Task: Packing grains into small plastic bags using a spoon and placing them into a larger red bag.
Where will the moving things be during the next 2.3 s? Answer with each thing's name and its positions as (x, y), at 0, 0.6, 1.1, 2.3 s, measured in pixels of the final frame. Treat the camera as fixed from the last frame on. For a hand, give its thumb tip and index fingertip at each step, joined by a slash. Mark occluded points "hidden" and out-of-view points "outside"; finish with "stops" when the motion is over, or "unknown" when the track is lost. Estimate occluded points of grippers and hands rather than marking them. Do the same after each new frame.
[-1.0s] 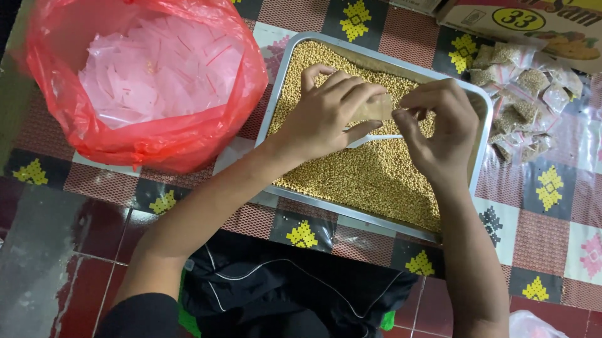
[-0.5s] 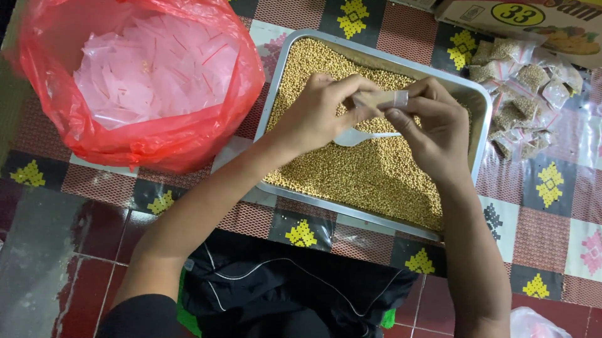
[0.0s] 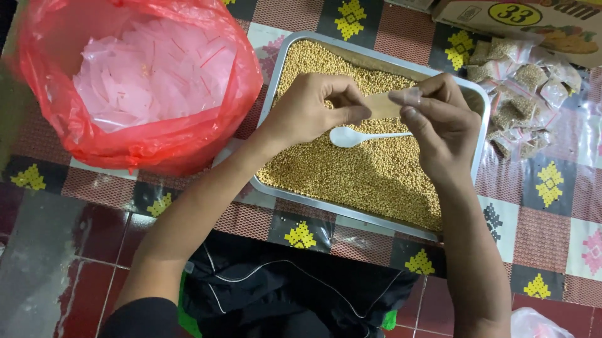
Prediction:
small clear plastic bag: (389, 103) (392, 105) (370, 103) (335, 81)
left hand: (367, 117)/(368, 111) (374, 119)/(365, 128) (386, 134)/(377, 76) (354, 106)/(351, 66)
right hand: (403, 108)/(399, 91) (366, 131)/(386, 103) (367, 134)/(366, 97) (380, 140)/(377, 131)

